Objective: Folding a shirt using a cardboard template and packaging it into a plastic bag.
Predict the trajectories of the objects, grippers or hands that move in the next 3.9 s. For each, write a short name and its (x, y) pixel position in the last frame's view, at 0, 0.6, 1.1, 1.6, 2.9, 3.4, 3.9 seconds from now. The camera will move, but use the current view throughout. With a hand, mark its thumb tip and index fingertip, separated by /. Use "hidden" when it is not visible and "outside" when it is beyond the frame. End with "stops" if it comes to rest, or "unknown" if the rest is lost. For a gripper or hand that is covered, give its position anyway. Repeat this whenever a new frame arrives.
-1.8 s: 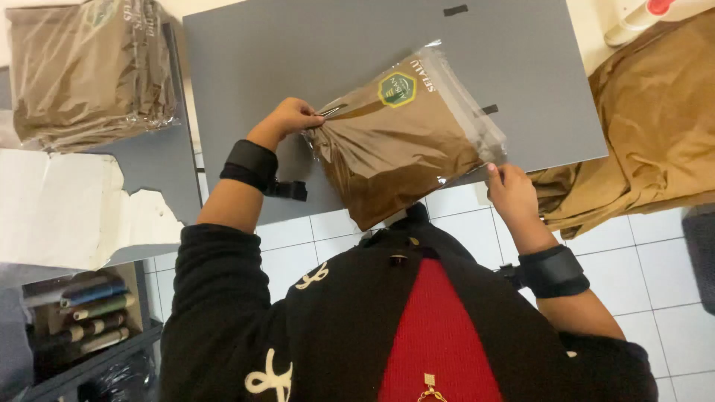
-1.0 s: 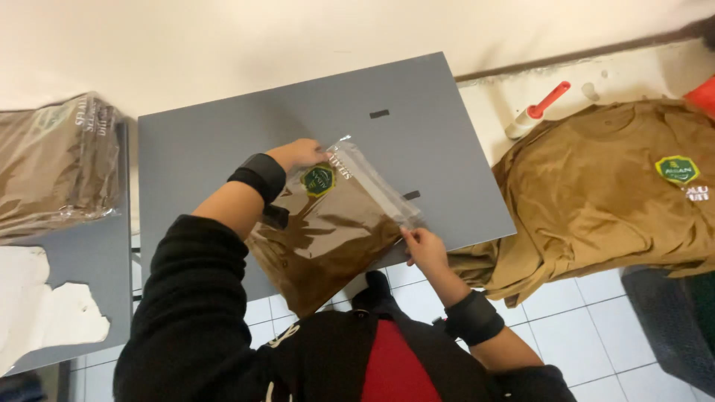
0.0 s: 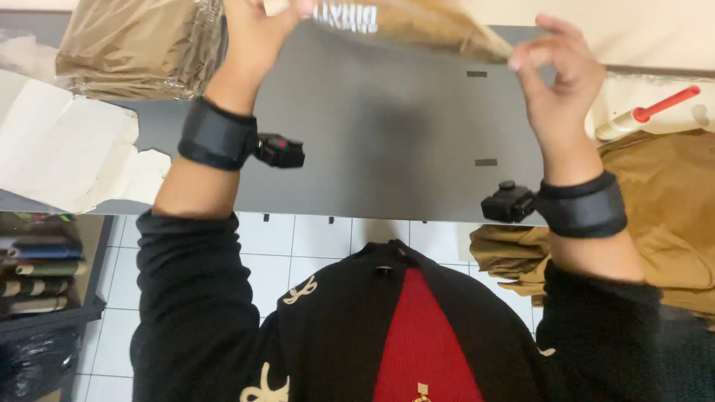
folded brown shirt in clear plastic bag: (402, 25) (393, 148) (411, 143) (421, 141) (381, 91) outside outside
left hand: (313, 35)/(305, 28) (335, 216)/(332, 210) (349, 192)/(350, 192) (359, 182)/(352, 168) (286, 176)/(284, 171) (110, 174)/(108, 168) (116, 165)/(104, 151)
right hand: (512, 60)/(518, 63) (444, 234)/(448, 227) (471, 197)/(471, 206) (477, 199)/(503, 195) (408, 143)/(398, 124) outside outside

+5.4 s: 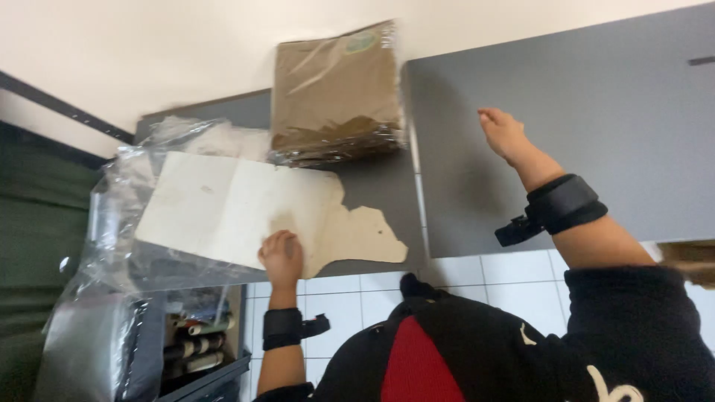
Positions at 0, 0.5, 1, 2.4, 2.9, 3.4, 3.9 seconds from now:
left hand: (296, 242)/(293, 237) (368, 232)/(368, 225) (489, 261)/(485, 229) (632, 320)/(640, 334) (679, 365)/(685, 378) outside (652, 307)/(661, 299)
right hand: (483, 116)/(480, 112) outside outside outside outside outside outside

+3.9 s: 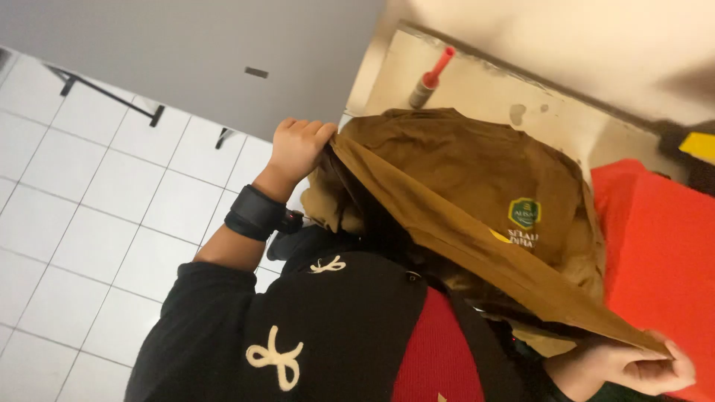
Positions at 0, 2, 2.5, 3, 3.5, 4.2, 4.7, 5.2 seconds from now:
brown long-sleeved shirt: (469, 251) (332, 91) (311, 86) (323, 94) (333, 111) (357, 127) (373, 134) (367, 128)
right hand: (673, 351)/(667, 347) (462, 30)/outside (361, 163)/(384, 140) (382, 165)/(407, 122) (423, 150)/(425, 112) (396, 225)/(426, 212) (426, 228)/(456, 214) (561, 228)/(604, 208)

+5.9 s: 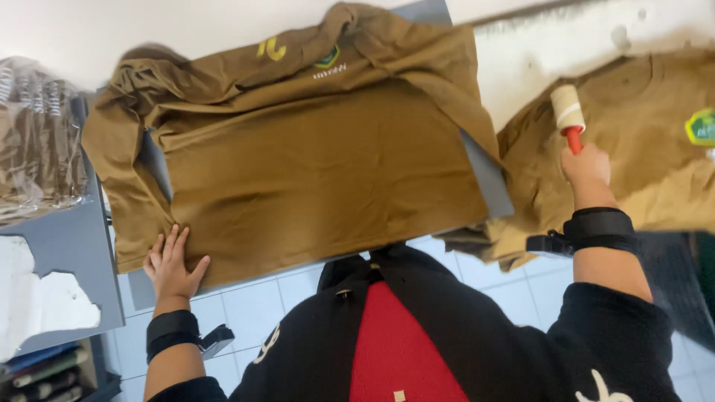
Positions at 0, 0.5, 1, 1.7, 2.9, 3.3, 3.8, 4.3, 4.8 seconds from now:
brown long-sleeved shirt: (318, 162) (318, 162) (318, 162) (318, 162) (318, 162) (318, 162) (318, 162) (318, 162) (331, 153)
lint roller with red handle: (570, 117) (390, 183) (510, 154) (480, 174) (374, 166) (289, 217) (371, 145) (436, 140) (537, 137)
left hand: (210, 260)/(189, 229) (211, 254)/(194, 224) (227, 260)/(203, 226) (226, 261)/(200, 227) (219, 270)/(189, 231) (204, 254)/(182, 226) (214, 260)/(197, 233) (221, 262)/(207, 226) (224, 256)/(212, 231)
right hand: (566, 150)/(580, 152) (391, 236)/(391, 214) (472, 214)/(480, 188) (435, 231)/(443, 208) (341, 236)/(338, 213) (284, 265)/(265, 250) (334, 215)/(336, 189) (403, 198)/(410, 174) (491, 185)/(531, 177)

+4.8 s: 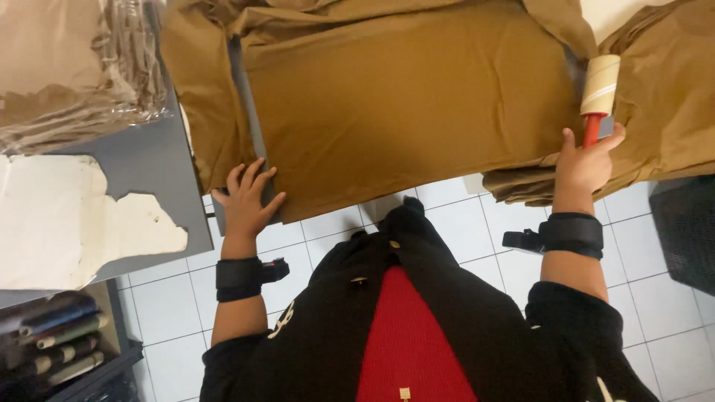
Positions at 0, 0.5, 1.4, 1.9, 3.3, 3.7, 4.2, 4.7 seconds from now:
brown long-sleeved shirt: (402, 95) (405, 107) (403, 97) (400, 95) (362, 110) (379, 102) (384, 94) (384, 94)
lint roller with red handle: (599, 95) (611, 89) (558, 97) (399, 153) (523, 108) (358, 151) (398, 106) (390, 93)
left hand: (286, 201)/(275, 174) (283, 228)/(269, 201) (301, 203)/(293, 187) (297, 199)/(289, 176) (259, 232)/(253, 208) (266, 218)/(257, 189) (277, 214)/(272, 184) (272, 210)/(269, 183)
right hand: (567, 136)/(617, 127) (580, 130)/(606, 127) (542, 138)/(551, 120) (438, 182)/(430, 168) (521, 149)/(535, 134) (384, 186)/(377, 175) (403, 148)/(399, 135) (397, 137)/(392, 125)

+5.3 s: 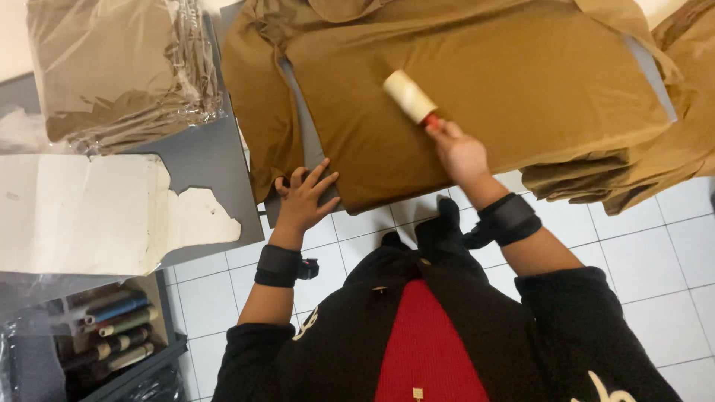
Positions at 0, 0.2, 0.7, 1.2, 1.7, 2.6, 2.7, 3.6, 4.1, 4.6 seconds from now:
brown long-sleeved shirt: (464, 84) (464, 84) (456, 89) (448, 101) (470, 98) (469, 107) (469, 107) (487, 99) (502, 102) (465, 119)
lint roller with red handle: (416, 103) (541, 66) (532, 89) (636, 90) (504, 127) (383, 195) (399, 166) (539, 73) (569, 113) (662, 124)
left hand: (338, 201)/(335, 177) (339, 202)/(335, 178) (338, 193)/(331, 186) (359, 190)/(344, 161) (356, 194)/(341, 164) (365, 208)/(333, 162) (365, 208)/(335, 162) (363, 208)/(341, 159) (371, 212)/(350, 165) (384, 240)/(371, 214)
right hand: (442, 141)/(431, 130) (536, 108)/(535, 99) (552, 124)/(553, 109) (613, 136)/(655, 112) (523, 164)/(523, 143) (435, 200)/(413, 191) (445, 184)/(425, 173) (552, 117)/(548, 95) (595, 150)/(593, 128) (671, 160)/(684, 145)

